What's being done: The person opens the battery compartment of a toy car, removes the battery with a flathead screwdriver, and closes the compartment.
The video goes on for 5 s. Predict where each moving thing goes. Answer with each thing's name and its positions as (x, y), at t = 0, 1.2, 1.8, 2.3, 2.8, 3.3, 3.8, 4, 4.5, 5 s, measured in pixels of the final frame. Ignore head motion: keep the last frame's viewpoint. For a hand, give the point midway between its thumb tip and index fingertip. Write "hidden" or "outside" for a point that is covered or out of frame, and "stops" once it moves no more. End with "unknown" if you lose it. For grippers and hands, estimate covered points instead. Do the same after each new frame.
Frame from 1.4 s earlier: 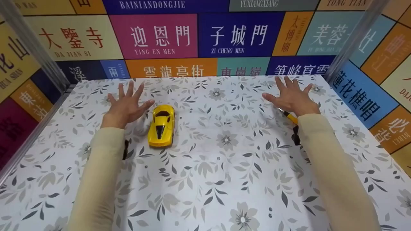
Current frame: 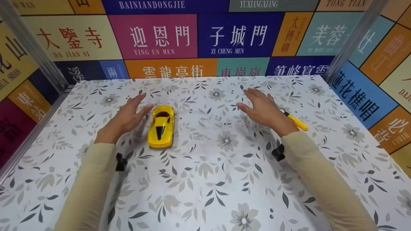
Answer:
yellow toy car: (162, 126) (162, 126) (162, 126) (161, 127) (163, 127) (163, 128) (165, 127) (168, 125) (180, 124) (190, 121)
left hand: (155, 96) (157, 98) (160, 105) (159, 105) (156, 105) (156, 105) (157, 105) (159, 104) (167, 103) (173, 102)
right hand: (244, 94) (196, 120) (182, 129) (175, 132) (177, 132) (177, 132) (181, 127) (184, 126) (199, 125) (212, 124)

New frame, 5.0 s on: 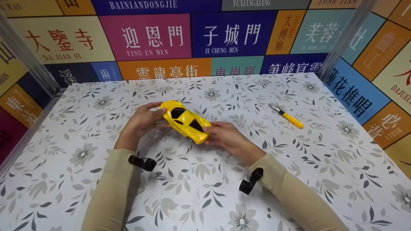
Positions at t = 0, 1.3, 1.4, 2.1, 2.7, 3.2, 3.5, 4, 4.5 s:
yellow toy car: (185, 122) (210, 130) (211, 130) (217, 129) (218, 130) (218, 129) (218, 128) (219, 123) (217, 118)
left hand: (168, 104) (191, 122) (192, 122) (198, 123) (200, 123) (201, 125) (202, 126) (201, 122) (199, 117)
right hand: (208, 125) (238, 120) (239, 119) (245, 116) stops

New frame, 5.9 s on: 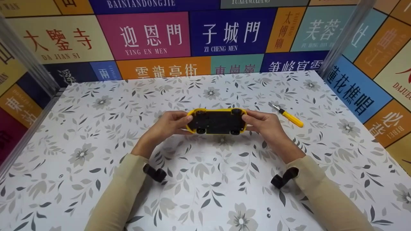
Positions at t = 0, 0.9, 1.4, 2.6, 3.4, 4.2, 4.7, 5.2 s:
yellow toy car: (217, 121) (212, 119) (207, 120) (207, 115) (207, 119) (207, 125) stops
black battery cover: (218, 121) (213, 119) (209, 120) (208, 116) (208, 119) (208, 125) (207, 128) (207, 128)
left hand: (198, 116) (190, 106) (191, 105) (199, 108) (199, 112) (199, 118) stops
right hand: (246, 109) (239, 118) (233, 123) (228, 124) (225, 130) (225, 120) (217, 115) (214, 118)

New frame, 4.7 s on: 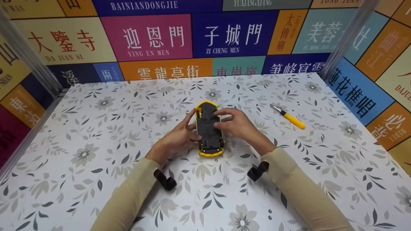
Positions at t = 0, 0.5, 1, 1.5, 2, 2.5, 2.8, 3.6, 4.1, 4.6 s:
black battery cover: (209, 129) (208, 129) (208, 130) (208, 130) (208, 128) (208, 127) (208, 126) (222, 110) (235, 108) (245, 113)
right hand: (218, 116) (216, 119) (216, 120) (216, 120) (217, 119) (219, 117) (219, 116) (234, 100) (247, 98) (255, 104)

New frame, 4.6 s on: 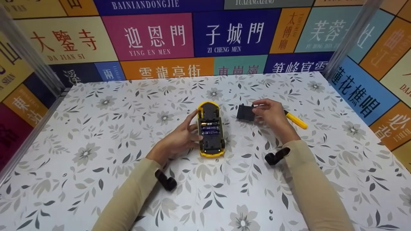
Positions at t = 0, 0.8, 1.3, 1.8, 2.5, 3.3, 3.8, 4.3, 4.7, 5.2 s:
yellow-handled flathead screwdriver: (292, 117) (292, 117) (292, 117) (292, 117) (292, 117) (290, 116) (289, 114) (289, 106) (288, 98) (280, 93)
right hand: (257, 104) (260, 111) (261, 109) (281, 105) (298, 111) (297, 119) (296, 113) unknown

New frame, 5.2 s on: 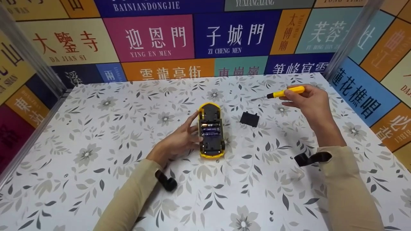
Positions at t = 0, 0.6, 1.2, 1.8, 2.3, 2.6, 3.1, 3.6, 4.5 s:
yellow-handled flathead screwdriver: (279, 94) (264, 99) (246, 102) (241, 109) (238, 111) (238, 112) (235, 114) (240, 114) (240, 115)
right hand: (289, 87) (274, 90) (255, 94) (249, 100) (245, 104) (245, 105) (243, 108) (249, 108) (248, 108)

